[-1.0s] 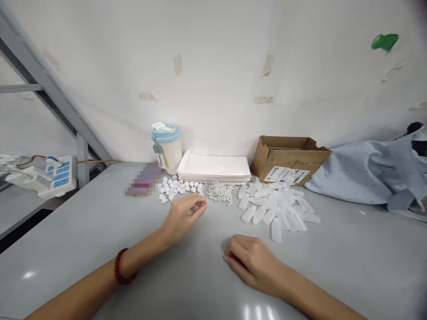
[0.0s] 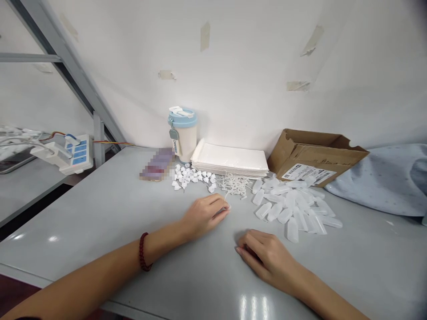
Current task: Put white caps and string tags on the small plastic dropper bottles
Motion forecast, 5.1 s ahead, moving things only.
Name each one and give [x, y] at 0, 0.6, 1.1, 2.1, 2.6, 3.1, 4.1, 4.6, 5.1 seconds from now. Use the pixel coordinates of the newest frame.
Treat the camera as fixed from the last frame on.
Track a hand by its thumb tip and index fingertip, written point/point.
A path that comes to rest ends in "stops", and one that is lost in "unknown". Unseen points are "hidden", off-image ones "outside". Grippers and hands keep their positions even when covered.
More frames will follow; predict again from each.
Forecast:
small translucent plastic bottle: [263, 211] [263, 211] [262, 211] [264, 217] [254, 228] [250, 230] [251, 239] [255, 232] [254, 241]
thin white string tag: [228, 202] [228, 199] [228, 199] [231, 207] [236, 212] [235, 212] [238, 220] [248, 206] [253, 212]
left hand: [226, 210]/[228, 211] [226, 210]/[229, 211] [226, 211]/[228, 212] [232, 210]/[226, 205] [244, 225]/[241, 215] [242, 220]/[239, 217] [248, 236]/[248, 236] [241, 228]/[245, 224] [252, 251]/[257, 224]
right hand: [241, 247]/[245, 257] [248, 236]/[247, 240] [258, 214]/[261, 203] [267, 222]/[262, 216] [255, 237]/[266, 238] [251, 241]/[262, 244] [246, 246]/[239, 224] [259, 232]/[251, 222] [259, 237]/[247, 228]

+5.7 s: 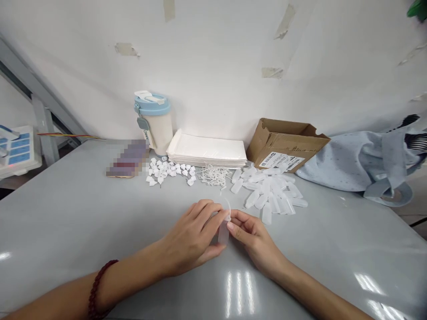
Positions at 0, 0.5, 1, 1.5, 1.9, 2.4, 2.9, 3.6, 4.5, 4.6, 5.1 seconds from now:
small translucent plastic bottle: [223, 231] [185, 221] [131, 202] stops
small translucent plastic bottle: [237, 186] [237, 186] [237, 186] [237, 186] [237, 186] [237, 186] [237, 186] [236, 186] [230, 204] [232, 204] [233, 214]
thin white string tag: [228, 207] hidden hidden hidden hidden hidden [140, 186] stops
thin white string tag: hidden hidden hidden hidden hidden hidden hidden [197, 181] [205, 188] [206, 184] [202, 175]
left hand: [220, 235]/[230, 216] [184, 232]/[192, 207] [127, 213]/[141, 193] [125, 212]/[142, 190] [127, 216]/[141, 189] [189, 190]/[194, 184] [210, 185]/[208, 187] [195, 182]/[195, 187] [202, 191]/[206, 193] [204, 189]/[206, 190] [202, 181]/[202, 179]
right hand: [227, 223]/[215, 217] [222, 226]/[214, 217] [222, 221]/[218, 217] [222, 222]/[218, 218] [221, 222]/[217, 218] [235, 209]/[233, 203] [241, 196]/[235, 186] [242, 200]/[233, 202] [234, 207]/[224, 196] [234, 207]/[226, 196] [233, 219]/[230, 206]

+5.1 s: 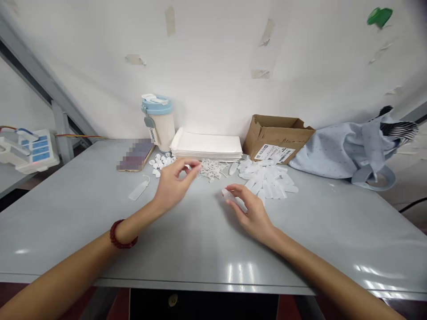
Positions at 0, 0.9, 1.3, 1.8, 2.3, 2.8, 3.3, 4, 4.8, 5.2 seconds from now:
small translucent plastic bottle: [229, 196] [227, 197] [229, 202] [225, 206] [163, 195] [159, 196] stops
thin white string tag: [202, 164] [217, 182] [224, 181] [224, 184] [200, 183] [179, 181] [159, 180] stops
left hand: [201, 167]/[201, 166] [217, 201]/[228, 198] [220, 201]/[230, 195] [226, 214]/[230, 196] [163, 205]/[170, 187] [158, 206]/[164, 191] [147, 200]/[156, 180] [138, 204]/[147, 188] [139, 205]/[151, 182] [153, 208]/[163, 184]
right hand: [229, 200]/[226, 190] [228, 203]/[225, 191] [229, 198]/[226, 192] [228, 201]/[224, 199] [217, 208]/[216, 203] stops

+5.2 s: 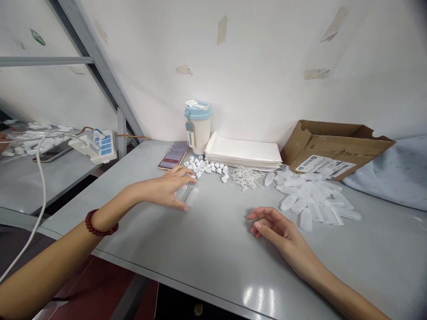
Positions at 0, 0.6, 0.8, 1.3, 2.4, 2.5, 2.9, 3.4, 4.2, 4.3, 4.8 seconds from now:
small translucent plastic bottle: [289, 202] [289, 202] [289, 202] [289, 202] [289, 202] [289, 202] [282, 204] [261, 214] [266, 222] [267, 223] [265, 218]
thin white string tag: hidden hidden hidden hidden [245, 187] [246, 187] [248, 205] [251, 208] [251, 203] [255, 207] [255, 207]
left hand: [188, 210]/[196, 187] [185, 207]/[192, 190] [182, 207]/[189, 190] [192, 184]/[190, 177] [243, 188]/[238, 193] [243, 189]/[240, 195] [244, 209]/[245, 212] [253, 213]/[252, 214] [253, 216]/[261, 216] [252, 219]/[262, 217] [255, 216]/[264, 218]
right hand: [257, 219]/[253, 215] [256, 219]/[253, 215] [256, 220]/[253, 215] [256, 220]/[252, 216] [284, 201]/[277, 197] [284, 200]/[278, 196] [289, 211]/[274, 200] [267, 221]/[260, 209] [265, 228]/[259, 218] stops

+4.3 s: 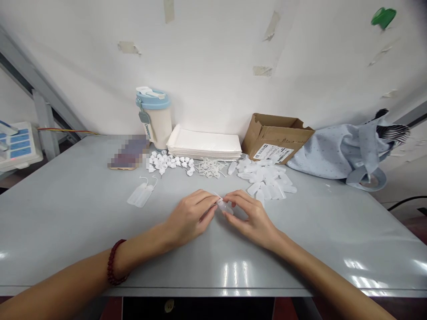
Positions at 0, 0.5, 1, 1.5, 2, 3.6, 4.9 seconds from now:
small translucent plastic bottle: [225, 207] [224, 204] [223, 205] [223, 199] [222, 210] [153, 196] [152, 196]
thin white string tag: [217, 195] [216, 195] [214, 189] [219, 183] [219, 185] hidden [159, 179]
left hand: [214, 206]/[223, 203] [216, 203]/[223, 204] [217, 204]/[225, 204] [216, 211]/[228, 203] [219, 219]/[224, 200] [147, 206]/[157, 191] [214, 176]/[214, 179]
right hand: [226, 211]/[220, 204] [226, 210]/[221, 204] [225, 212]/[220, 202] [223, 206]/[223, 197] [223, 207]/[222, 203] [222, 204]/[220, 206] [249, 182]/[243, 178]

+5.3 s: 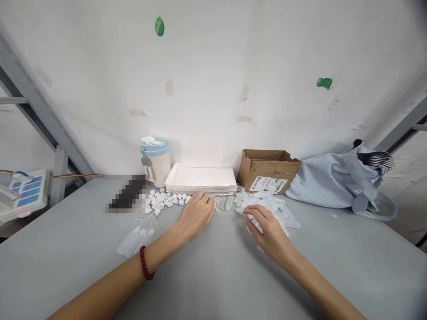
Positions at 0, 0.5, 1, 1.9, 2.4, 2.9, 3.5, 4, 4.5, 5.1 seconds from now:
small translucent plastic bottle: [229, 203] [229, 203] [229, 203] [223, 205] [219, 223] [210, 241] [210, 239] stops
thin white string tag: [216, 205] [210, 189] [211, 182] [203, 225] [203, 224] [209, 233] [211, 233] [209, 227] stops
left hand: [212, 206]/[212, 212] [211, 190]/[208, 192] [213, 187]/[210, 186] [201, 233]/[205, 239] [199, 228]/[204, 234] [204, 236]/[211, 240] [206, 243]/[216, 243] [205, 238]/[212, 239] [204, 239]/[211, 241] [205, 240]/[214, 235]
right hand: [249, 219]/[242, 214] [248, 221]/[241, 217] [248, 222]/[240, 218] [230, 205]/[226, 211] [218, 226]/[216, 222] [210, 246]/[210, 230] [208, 245]/[203, 235] [209, 244]/[204, 231] [208, 243]/[202, 240] [209, 243]/[205, 234]

